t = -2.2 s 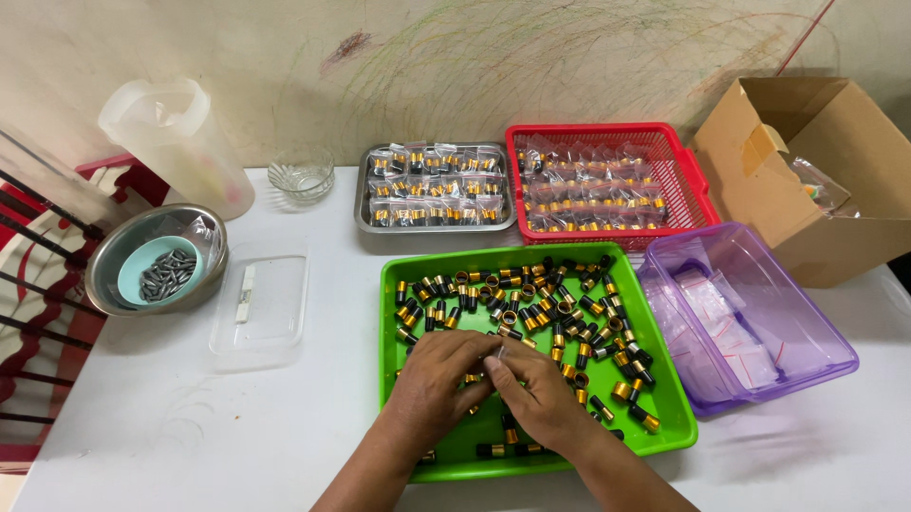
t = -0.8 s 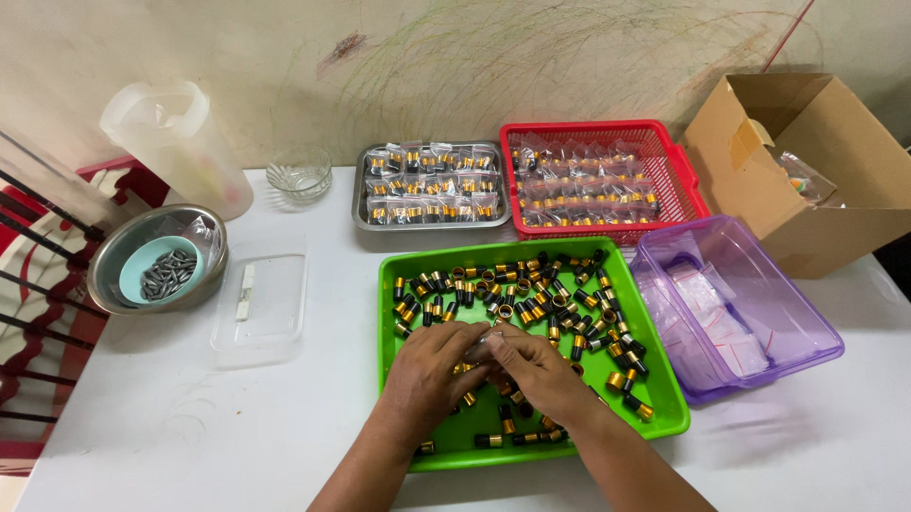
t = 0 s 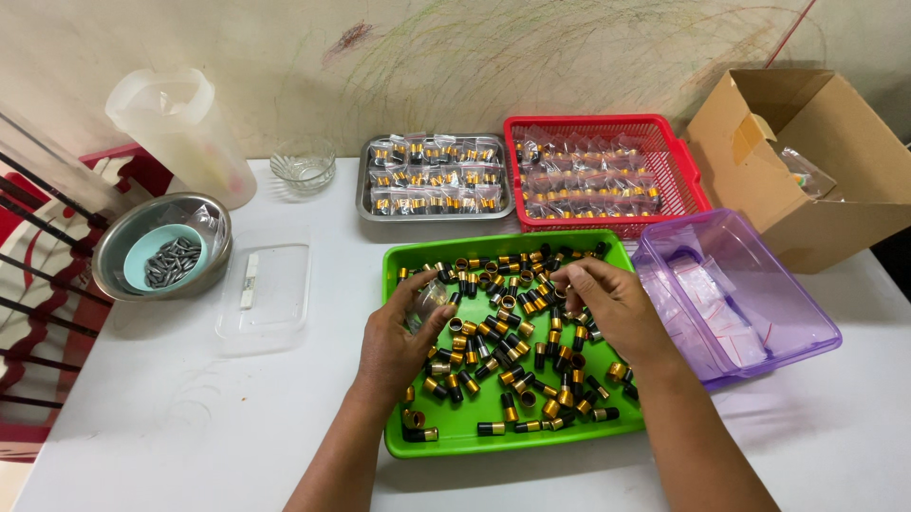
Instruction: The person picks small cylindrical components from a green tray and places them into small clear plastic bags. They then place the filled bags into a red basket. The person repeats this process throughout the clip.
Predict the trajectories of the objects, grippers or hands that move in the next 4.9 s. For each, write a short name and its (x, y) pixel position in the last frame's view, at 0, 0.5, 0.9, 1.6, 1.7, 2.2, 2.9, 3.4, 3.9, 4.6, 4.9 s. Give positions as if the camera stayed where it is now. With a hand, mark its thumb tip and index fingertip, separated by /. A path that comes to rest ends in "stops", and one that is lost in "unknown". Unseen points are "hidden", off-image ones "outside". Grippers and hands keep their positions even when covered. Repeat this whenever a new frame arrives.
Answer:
small clear plastic bag: (426, 303) (391, 286) (410, 295) (434, 310) (436, 311) (443, 311) (462, 328) stops
black and gold cylindrical component: (491, 428) (491, 428) (491, 428) (494, 397) (482, 397) stops
black and gold cylindrical component: (527, 427) (527, 427) (527, 427) (527, 427) (527, 427) (527, 427) (527, 427) (527, 427) (521, 388) (513, 332) (513, 313)
left hand: (450, 308)/(434, 274) (406, 282)/(404, 262) (426, 295)/(424, 277) (457, 317)/(446, 287) (457, 319)/(447, 287) (464, 323)/(451, 288) (478, 339)/(472, 302) (479, 343)/(471, 309) (479, 341)/(470, 308) (477, 339)/(474, 300) (479, 340)/(478, 301)
right hand: (576, 268)/(553, 280) (546, 305)/(534, 304) (512, 415)/(514, 417) (500, 405)/(500, 401) (502, 384)/(508, 378) (509, 356)/(505, 345) (506, 342)/(498, 327) (542, 417)/(534, 413) (516, 409)/(503, 403) (511, 339)/(496, 329) (511, 323)/(513, 307)

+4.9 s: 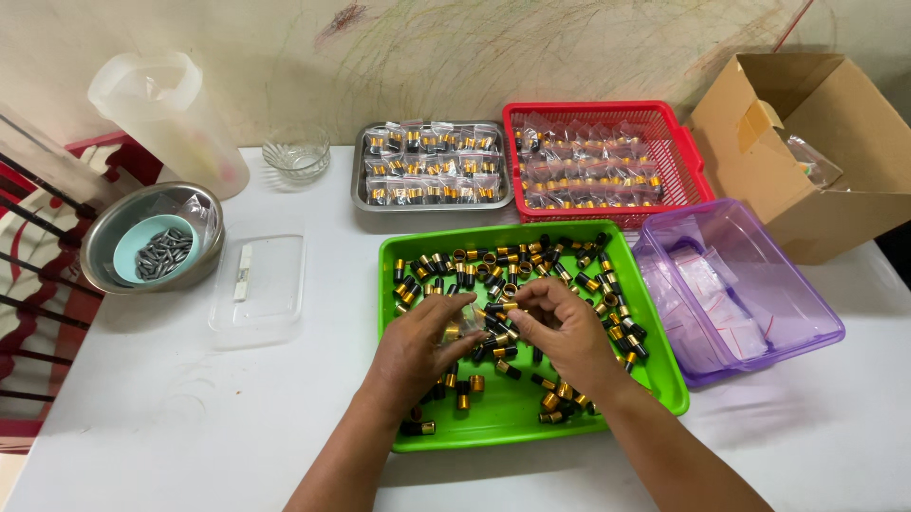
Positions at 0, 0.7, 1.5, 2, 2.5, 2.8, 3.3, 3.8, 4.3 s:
small clear plastic bag: (464, 320) (469, 326) (447, 308) (439, 304) (451, 312) (452, 311) (455, 319) stops
black and gold cylindrical component: (512, 306) (480, 323) (435, 317) (429, 314) (439, 322) (440, 322) (444, 328) hidden hidden
black and gold cylindrical component: (542, 381) (542, 381) (542, 381) (539, 380) (518, 327) (499, 285) (469, 308) (456, 316) (451, 324)
left hand: (478, 333)/(476, 294) (479, 339)/(483, 301) (464, 318)/(457, 280) (461, 317)/(449, 281) (468, 322)/(461, 286) (471, 325)/(462, 285) (474, 328)/(469, 288) stops
right hand: (511, 316)/(513, 299) (491, 323)/(480, 322) (549, 304)/(526, 298) (538, 388)/(548, 382) (522, 323)/(511, 321) (512, 296)/(496, 270) (478, 316)/(481, 305) (464, 319)/(464, 314) (462, 325)/(463, 318)

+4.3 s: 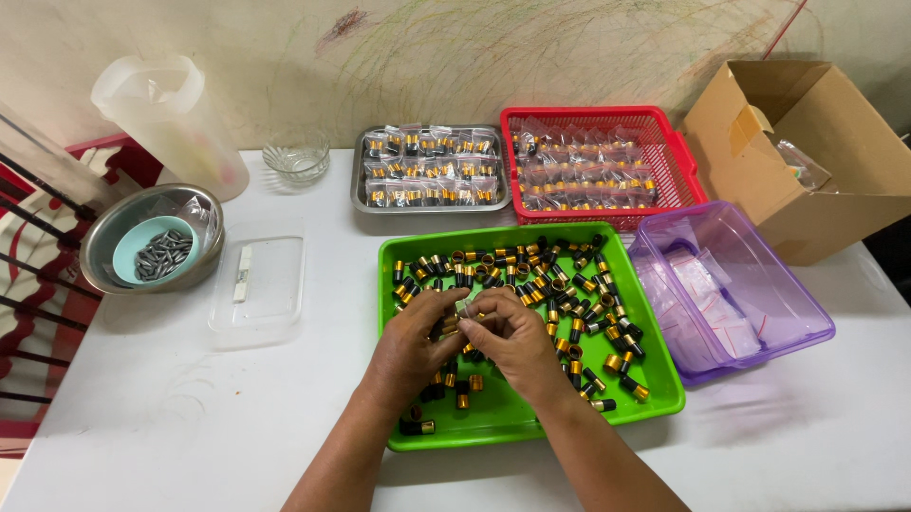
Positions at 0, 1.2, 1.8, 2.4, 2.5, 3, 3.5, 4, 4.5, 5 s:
left hand: (473, 327)/(469, 293) (473, 325)/(474, 296) (473, 324)/(473, 303) (467, 314)/(469, 312) (468, 314)/(470, 312) (468, 315)/(467, 320) (458, 310)/(462, 318) (450, 306)/(456, 314) (445, 301)/(452, 307) (453, 304)/(456, 313)
right hand: (462, 324)/(462, 317) (480, 309)/(472, 304) (481, 308)/(479, 307) (475, 318)/(472, 317) (474, 320)/(470, 319) (472, 326)/(469, 328) (472, 326)/(467, 329) (472, 325)/(468, 333) (469, 330)/(467, 335) (464, 323)/(462, 328)

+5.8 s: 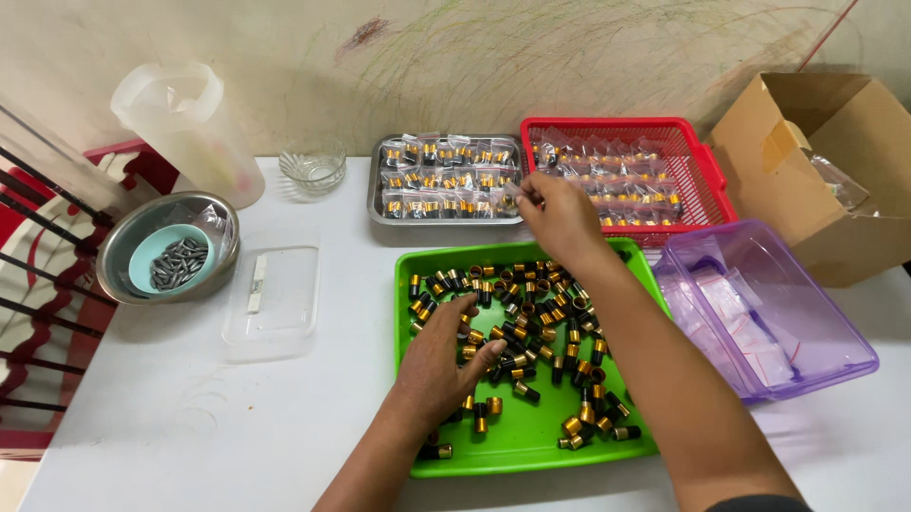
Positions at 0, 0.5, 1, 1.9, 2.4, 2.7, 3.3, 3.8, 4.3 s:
small clear plastic bag: (507, 199) (486, 153) (484, 152) (508, 158) stops
left hand: (502, 340)/(473, 299) (505, 344)/(481, 306) (503, 345)/(480, 305) (499, 337)/(476, 301) (486, 331)/(476, 302) (488, 334)/(474, 300) stops
right hand: (519, 208)/(520, 207) (511, 147)/(492, 143) (506, 145)/(489, 136) (560, 169)/(564, 164) (699, 322)/(711, 307) (704, 337)/(712, 341) (749, 345)/(735, 344) (751, 308)/(733, 302) (752, 300)/(749, 307)

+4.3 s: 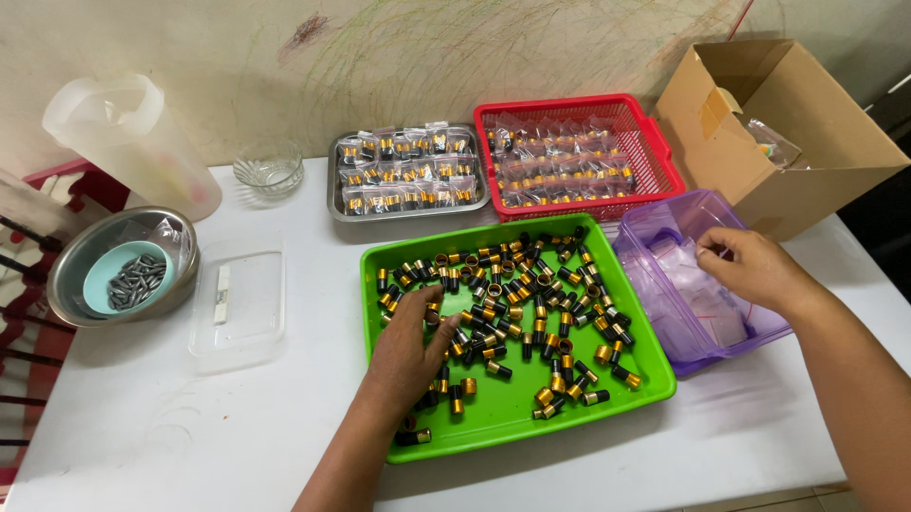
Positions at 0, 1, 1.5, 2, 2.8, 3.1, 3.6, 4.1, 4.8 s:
small clear plastic bag: (693, 260) (485, 308) (478, 329) (476, 334) (468, 298) (475, 304) (457, 338) (467, 329) (468, 321)
left hand: (456, 319)/(442, 290) (461, 323)/(465, 302) (456, 324)/(458, 307) (464, 330)/(471, 316) (445, 308)/(443, 300) (469, 330)/(438, 271) (484, 354)/(479, 311) (475, 340)/(468, 313) (479, 344)/(454, 282)
right hand: (702, 258)/(700, 266) (506, 293)/(490, 295) (483, 305)/(469, 310) (469, 314)/(462, 321) (493, 294)/(486, 291) (490, 299)/(481, 302) (455, 328)/(488, 351) (466, 335)/(483, 313) (480, 314)/(469, 328)

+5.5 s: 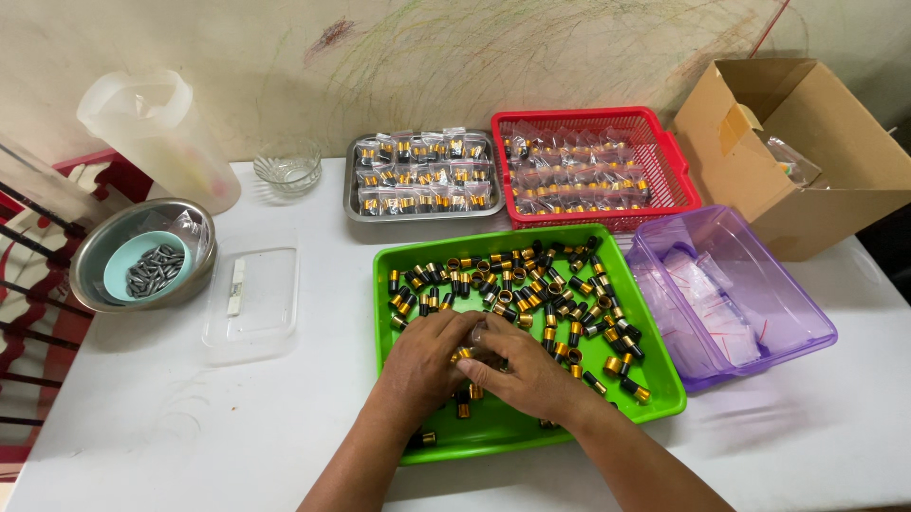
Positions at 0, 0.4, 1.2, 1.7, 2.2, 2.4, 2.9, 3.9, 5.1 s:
small clear plastic bag: (473, 348) (460, 338) (372, 294) (369, 296) (381, 299) (408, 311) (454, 332) (462, 332) (477, 323)
black and gold cylindrical component: hidden hidden hidden hidden hidden (473, 283) (496, 311) (473, 327) (471, 337)
left hand: (486, 355)/(481, 318) (480, 343)/(472, 302) (388, 285)/(399, 273) (384, 284)/(396, 276) (398, 288)/(404, 276) (438, 306)/(425, 281) (472, 337)/(464, 299) (477, 344)/(470, 308) (481, 344)/(467, 314)
right hand: (451, 356)/(458, 361) (476, 336)/(459, 331) (556, 263)/(538, 268) (474, 288)/(458, 283) (456, 313)/(454, 311) (477, 294)/(461, 276) (498, 323)/(502, 305) (476, 337)/(481, 321) (498, 322)/(482, 320)

